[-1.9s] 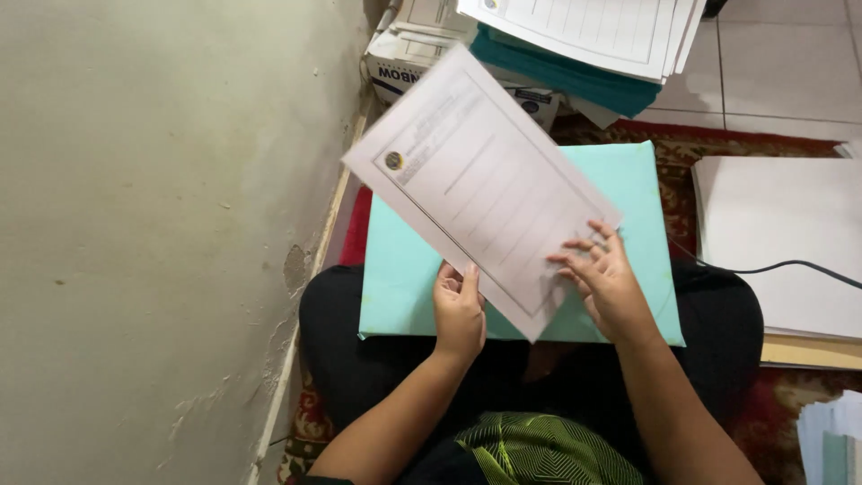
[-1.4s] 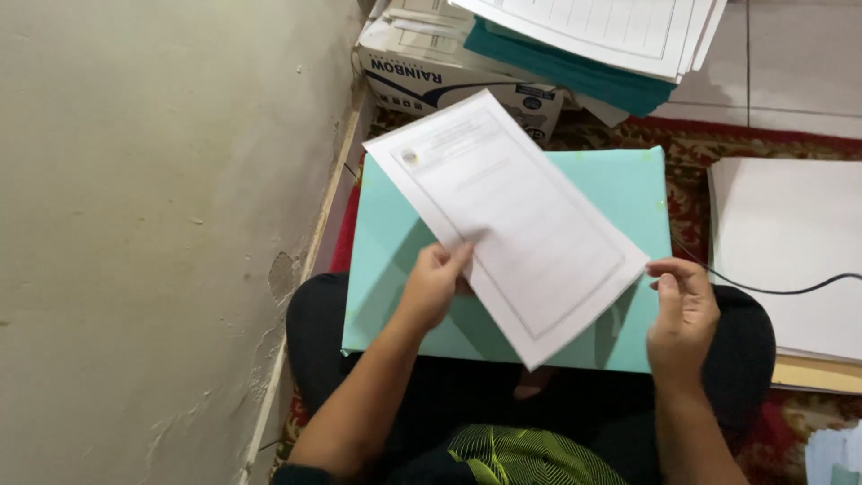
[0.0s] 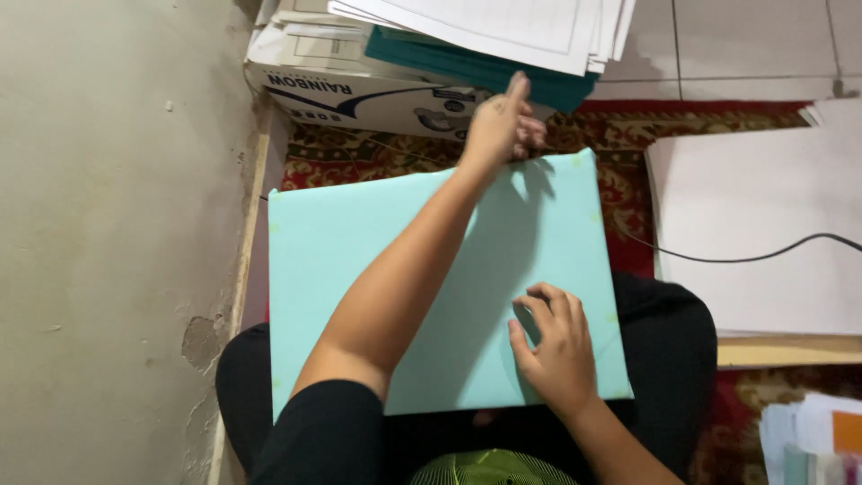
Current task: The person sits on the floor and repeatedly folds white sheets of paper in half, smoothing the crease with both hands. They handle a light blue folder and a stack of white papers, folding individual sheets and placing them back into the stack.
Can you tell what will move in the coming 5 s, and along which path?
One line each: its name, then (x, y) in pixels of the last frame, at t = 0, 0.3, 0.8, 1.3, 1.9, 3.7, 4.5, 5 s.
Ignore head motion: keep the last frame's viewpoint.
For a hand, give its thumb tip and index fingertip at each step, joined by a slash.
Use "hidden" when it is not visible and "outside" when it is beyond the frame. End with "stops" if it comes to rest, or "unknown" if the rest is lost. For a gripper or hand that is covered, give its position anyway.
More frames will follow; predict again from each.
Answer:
stack of white die-cut sheets: (768, 229) (768, 229) (768, 229) (768, 229) (822, 250) (556, 215) (415, 266) (404, 274)
white paper folder with printed cover: hidden hidden hidden hidden hidden hidden (411, 269) (398, 286)
left hand: (525, 80)/(529, 114) (609, 232)/(607, 240) (609, 241)/(607, 241) (603, 245)/(602, 249) (607, 245)/(605, 249) (337, 214)/(279, 81) (253, 347)/(261, 320) (386, 363)/(390, 349)
right hand: (514, 323)/(517, 303) (555, 309)/(549, 312) (727, 334)/(718, 329) (729, 325)/(718, 321) (746, 300)/(728, 293) (802, 223)/(774, 177) (617, 253)/(609, 218) (483, 400)/(465, 360)

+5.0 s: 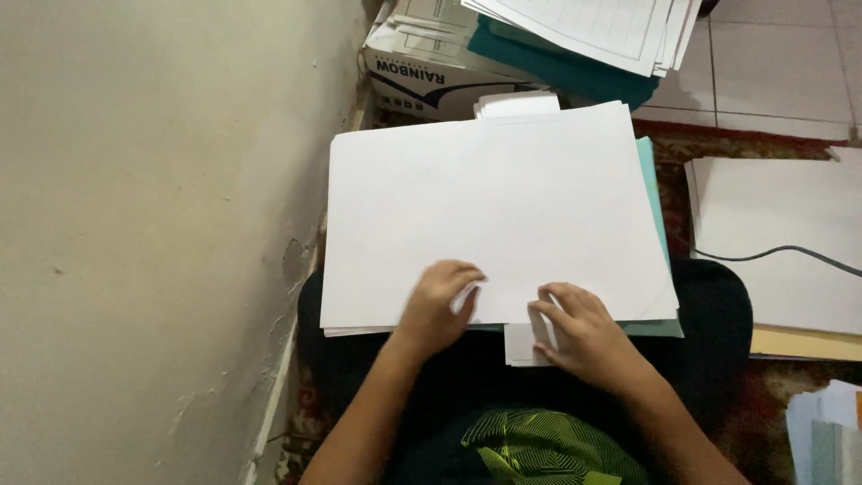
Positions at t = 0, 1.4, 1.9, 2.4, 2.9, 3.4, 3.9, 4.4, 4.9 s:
left hand: (469, 285)/(477, 271) (512, 303)/(507, 297) (514, 301)/(513, 276) (519, 318)/(516, 286) (500, 294)/(508, 287) (500, 285)/(505, 263) (495, 283)/(506, 259) (518, 292)/(522, 270) (528, 313)/(543, 289)
right hand: (542, 342)/(531, 300) (570, 290)/(568, 284) (600, 310)/(604, 334) (537, 292)/(548, 257) (533, 278)/(549, 239) (539, 271)/(556, 231) (538, 266)/(552, 227) (542, 260)/(548, 226) (622, 251)/(635, 239)

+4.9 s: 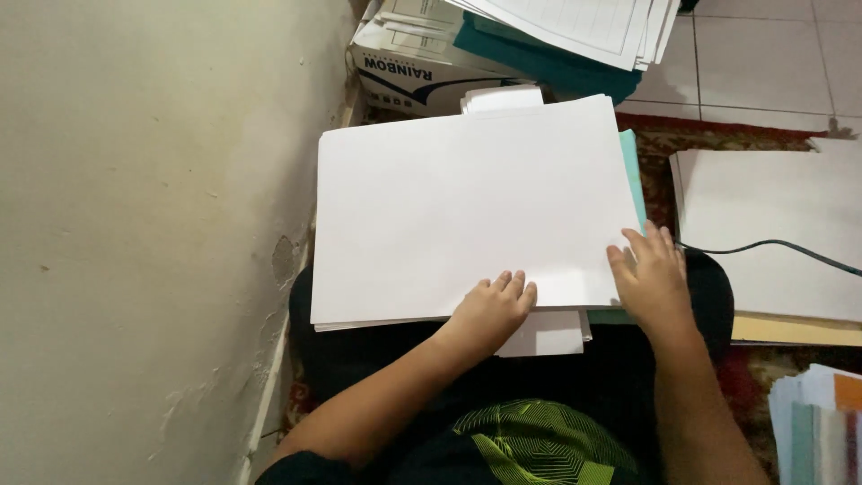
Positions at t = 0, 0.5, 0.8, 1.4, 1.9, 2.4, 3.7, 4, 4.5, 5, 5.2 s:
white paper folder with printed cover: (471, 212) (442, 176) (439, 204) (407, 216) (404, 215) (402, 213) (404, 216) (398, 215) (401, 212) (468, 211) (530, 244)
left hand: (517, 312)/(531, 288) (511, 264)/(522, 263) (486, 316)/(501, 290) (499, 309)/(519, 285) (504, 309)/(523, 284) (504, 305)/(521, 283) (501, 307)/(520, 282) (503, 308)/(521, 282) (500, 303)/(521, 277) (470, 317)/(498, 308) (407, 294)/(409, 281)
right hand: (608, 249)/(621, 237) (603, 279)/(599, 243) (570, 291)/(576, 227) (532, 282)/(529, 251) (523, 272)/(536, 237) (520, 251)/(535, 217) (526, 190)/(538, 161) (529, 214)/(539, 183) (524, 166)/(538, 138) (628, 164)/(614, 138) (631, 176)/(621, 172)

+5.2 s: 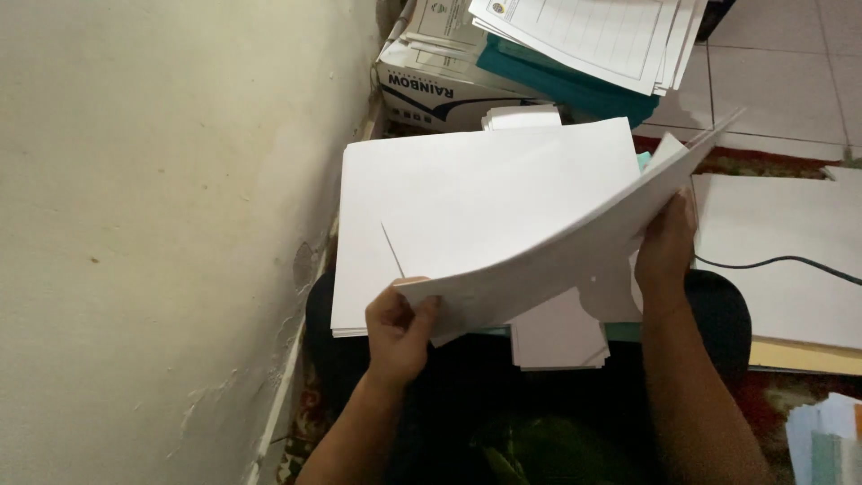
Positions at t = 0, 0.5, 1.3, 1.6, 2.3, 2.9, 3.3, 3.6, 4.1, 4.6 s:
white paper folder with printed cover: (552, 256) (500, 232) (507, 227) (500, 230) stops
left hand: (431, 300)/(433, 288) (396, 215)/(376, 196) (478, 220)/(448, 194) (470, 215)/(448, 189) (453, 211)/(426, 188) (451, 210)/(422, 189) (448, 214)/(428, 189) stops
right hand: (656, 193)/(645, 189) (597, 223)/(617, 199) (544, 243)/(563, 212) (481, 243)/(482, 208) (555, 201)/(578, 173) (490, 239)/(508, 205) (505, 192)/(521, 161) (563, 223)/(584, 192) (549, 194)/(573, 164) (455, 208)/(462, 172)

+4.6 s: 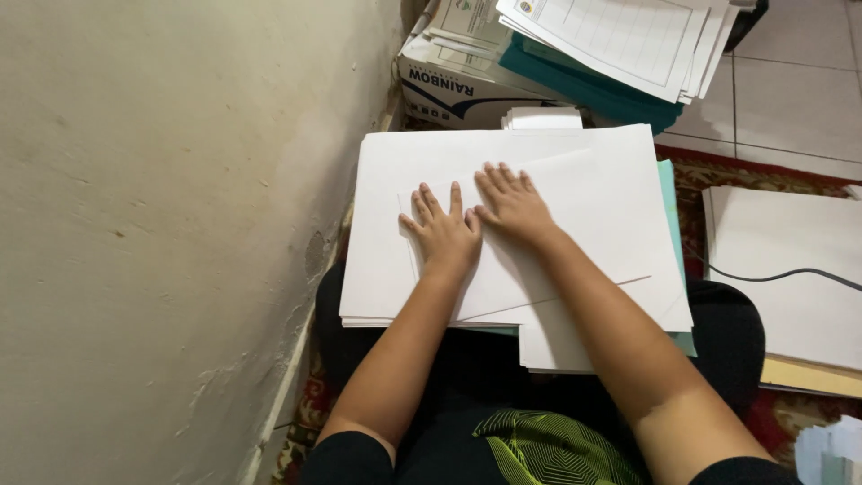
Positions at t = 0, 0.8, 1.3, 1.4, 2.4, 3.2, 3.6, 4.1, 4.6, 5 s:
left hand: (468, 214)/(452, 186) (473, 212)/(452, 185) (475, 211)/(454, 185) (475, 215)/(453, 189) (473, 187)/(431, 171) (468, 258)/(450, 225) (504, 277)/(502, 245) (476, 200)/(462, 178) (484, 243)/(467, 218) (483, 339)/(498, 293)
right hand: (474, 207)/(482, 172) (577, 225)/(605, 198) (491, 205)/(498, 172) (510, 194)/(525, 164) (552, 200)/(578, 173) (587, 235)/(611, 205) (508, 284)/(516, 243) (526, 232)/(549, 199) (607, 275)/(632, 250) (622, 269)/(630, 255)

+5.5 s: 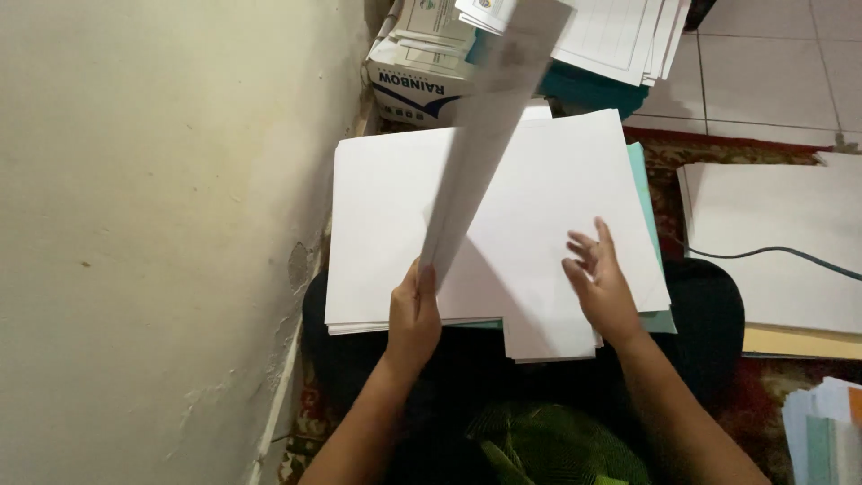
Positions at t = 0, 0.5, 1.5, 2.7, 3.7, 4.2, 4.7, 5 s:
white paper folder with printed cover: (485, 135) (478, 239) (585, 17) stops
left hand: (429, 269)/(444, 247) (463, 285)/(466, 290) (509, 77)/(469, 67) (551, 353)/(558, 295) (507, 293)/(508, 292) (505, 290)/(514, 267) (500, 280)/(499, 279) (499, 279)/(499, 275)
right hand: (567, 258)/(602, 224) (560, 284)/(563, 255) (659, 52)/(669, 39) (624, 266)/(631, 213) (638, 248)/(629, 223) (521, 295)/(528, 260) (522, 280)/(540, 243) (506, 276)/(520, 241)

